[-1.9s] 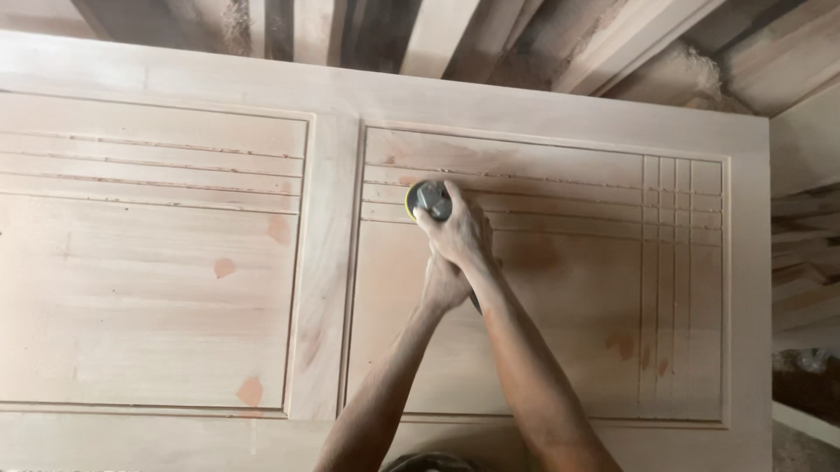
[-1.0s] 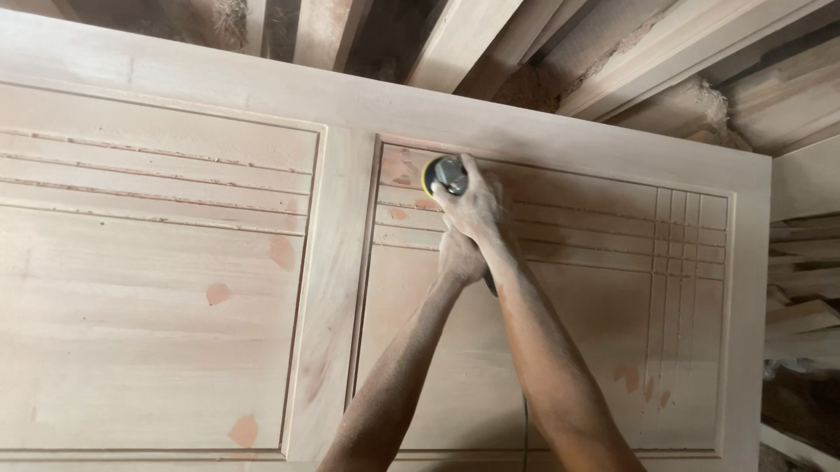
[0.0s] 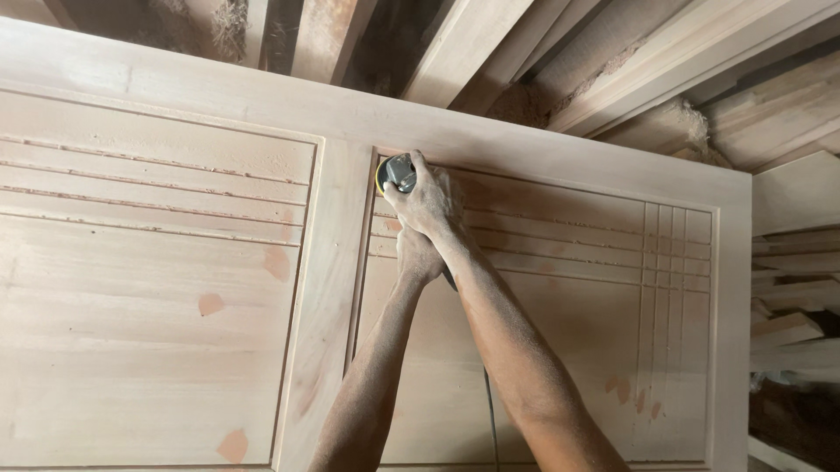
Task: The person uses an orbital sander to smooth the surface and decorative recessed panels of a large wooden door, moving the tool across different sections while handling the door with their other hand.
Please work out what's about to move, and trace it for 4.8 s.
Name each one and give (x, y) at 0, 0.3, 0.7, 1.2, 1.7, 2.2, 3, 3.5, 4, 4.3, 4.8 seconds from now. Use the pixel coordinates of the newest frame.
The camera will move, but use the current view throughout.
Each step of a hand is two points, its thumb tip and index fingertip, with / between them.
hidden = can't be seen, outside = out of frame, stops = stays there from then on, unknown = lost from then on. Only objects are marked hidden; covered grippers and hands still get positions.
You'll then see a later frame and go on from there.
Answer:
dark electric sander with yellow disc: (413, 201) (472, 208) (560, 238) (449, 230) (453, 255) (443, 258) (522, 263) (655, 280) (492, 253) (500, 237) (633, 241)
left hand: (461, 226)/(434, 204) (516, 242)/(485, 219) (590, 269)/(545, 243) (494, 254)/(469, 232) (500, 284)/(485, 267) (487, 284)/(469, 267) (569, 307)/(555, 290) (699, 330)/(647, 294) (535, 279)/(532, 271) (534, 258)/(533, 249) (682, 300)/(644, 263)
right hand: (391, 189)/(416, 153) (450, 193)/(479, 158) (539, 211)/(572, 188) (427, 222)/(453, 183) (432, 250)/(457, 214) (423, 250)/(449, 214) (508, 257)/(532, 222) (636, 264)/(673, 239) (473, 250)/(485, 219) (480, 232)/(490, 205) (619, 233)/(647, 206)

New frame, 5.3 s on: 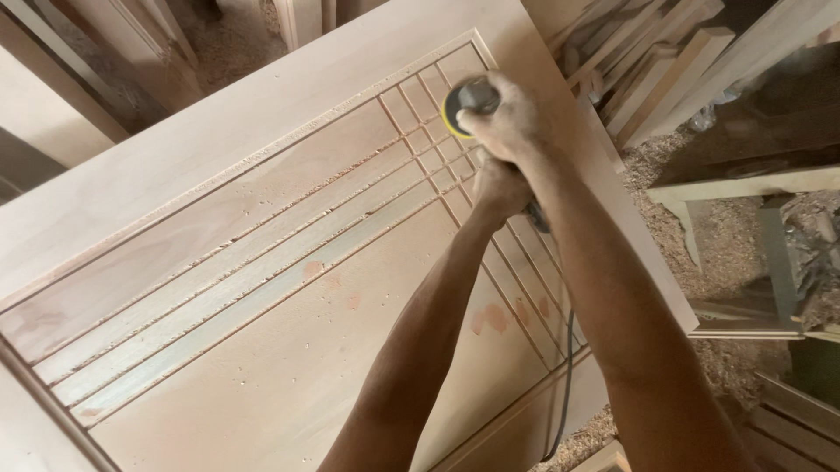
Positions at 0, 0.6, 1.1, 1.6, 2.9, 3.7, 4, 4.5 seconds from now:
dark electric sander with yellow disc: (492, 131) (406, 171) (533, 169) (490, 254) (515, 264) (425, 307) (519, 301) (366, 339)
left hand: (542, 167)/(509, 160) (466, 192)/(444, 184) (611, 202)/(555, 185) (547, 283)/(525, 269) (580, 287)/(547, 273) (478, 319)/(474, 307) (564, 327)/(525, 310) (433, 348)/(405, 321)
right hand: (455, 124)/(476, 79) (378, 188)/(381, 138) (509, 170)/(530, 121) (466, 264)/(483, 211) (490, 264)/(506, 210) (399, 332)/(396, 286) (484, 303)/(503, 256) (342, 350)/(341, 297)

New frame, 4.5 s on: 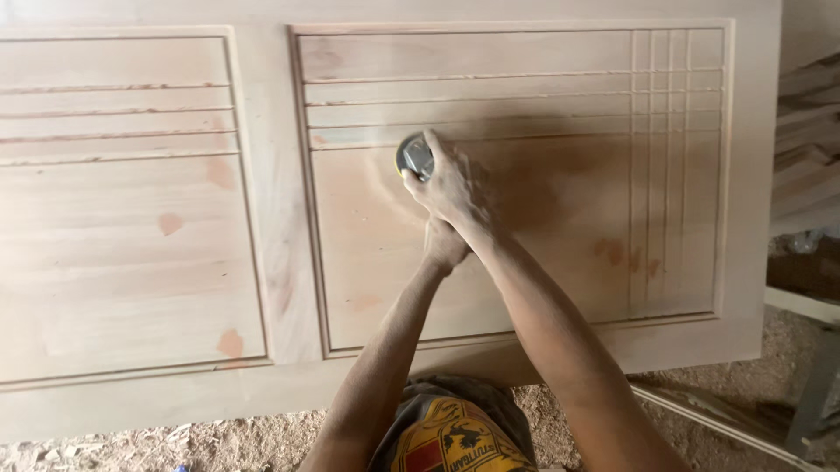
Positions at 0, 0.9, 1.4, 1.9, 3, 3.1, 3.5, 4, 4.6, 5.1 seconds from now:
dark electric sander with yellow disc: (430, 182) (397, 161) (449, 187) (380, 180) (566, 264) (586, 271) (663, 294) (554, 292) (594, 308) (668, 346)
left hand: (486, 218)/(466, 191) (461, 190)/(428, 167) (487, 223)/(451, 197) (431, 207)/(410, 190) (602, 307)/(588, 293) (622, 315)/(607, 299) (690, 338)/(675, 317) (584, 340)/(570, 317) (620, 350)/(616, 323) (692, 380)/(674, 356)
right hand: (409, 177)/(430, 131) (374, 161)/(389, 111) (416, 172)/(447, 132) (358, 175)/(377, 127) (550, 259)/(579, 220) (574, 264)/(606, 227) (645, 278)/(684, 253) (534, 293)/(564, 256) (582, 303)/(613, 272) (656, 332)/(690, 309)

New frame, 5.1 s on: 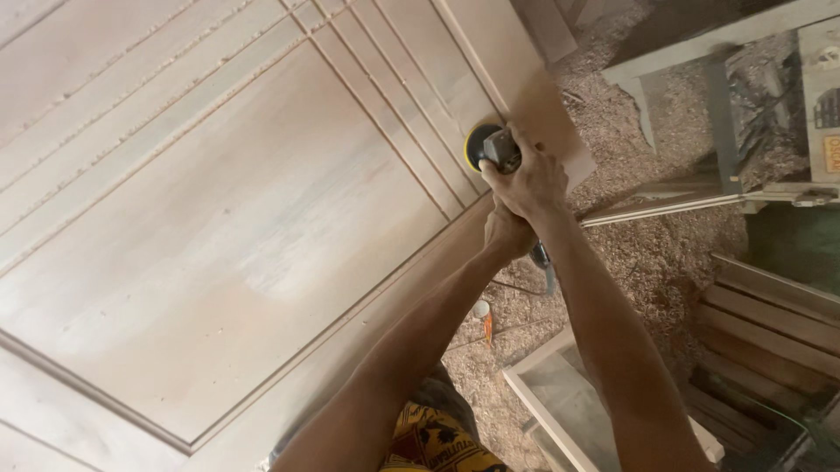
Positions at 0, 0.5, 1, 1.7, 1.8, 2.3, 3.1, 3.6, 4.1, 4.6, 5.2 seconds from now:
dark electric sander with yellow disc: (508, 177) (369, 282) (222, 348) (284, 314) (248, 336) (214, 350) (269, 344) (127, 398) (56, 432) (128, 372) (56, 402)
left hand: (544, 199)/(531, 182) (444, 300)/(428, 273) (323, 355)/(309, 326) (350, 339)/(332, 305) (335, 356)/(318, 321) (312, 359)/(292, 325) (320, 381)/(302, 342) (198, 420)/(193, 391) (116, 423)/(119, 405) (192, 379)/(192, 359) (129, 392)/(131, 375)
right hand: (481, 170)/(509, 125) (334, 296)/(332, 246) (188, 379)/(157, 332) (247, 324)/(265, 268) (212, 352)/(221, 295) (175, 373)/(156, 321) (221, 353)/(259, 293) (80, 418)/(94, 357) (12, 461)/(1, 406) (88, 395)/(81, 344) (10, 433)/outside

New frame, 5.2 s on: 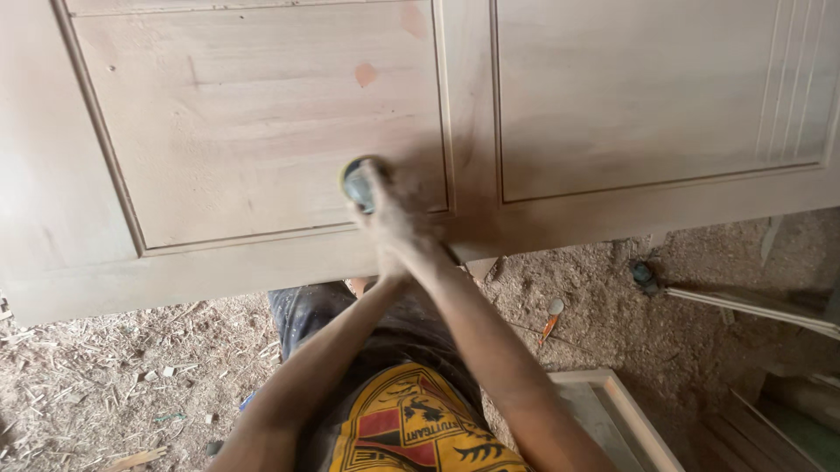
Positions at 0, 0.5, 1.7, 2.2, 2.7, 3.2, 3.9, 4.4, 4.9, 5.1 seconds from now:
dark electric sander with yellow disc: (383, 206) (393, 100) (440, 43) outside (436, 58) outside outside outside (175, 99) (204, 159)
left hand: (432, 231)/(419, 222) (437, 129)/(425, 121) (493, 82)/(479, 78) outside (493, 95)/(476, 90) (291, 17)/(281, 10) outside outside (270, 98)/(249, 91) (289, 167)/(268, 154)
right hand: (353, 207)/(367, 165) (364, 88)/(390, 48) (413, 27)/outside outside (407, 41)/outside outside outside outside (125, 122)/(97, 62) (152, 171)/(154, 110)

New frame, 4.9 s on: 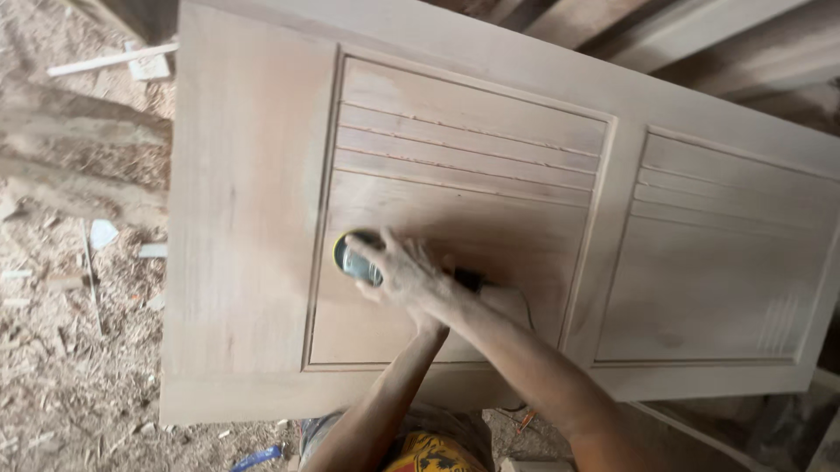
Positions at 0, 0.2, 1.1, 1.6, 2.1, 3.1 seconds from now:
dark electric sander with yellow disc: (391, 265) (404, 317) (489, 411) (518, 454) outside outside
left hand: (459, 274)/(433, 257) (463, 332)/(438, 311) (441, 445)/(438, 435) outside outside outside
right hand: (363, 286)/(354, 237) (377, 331)/(387, 281) (522, 386)/(518, 371) (559, 441)/(552, 420) outside outside

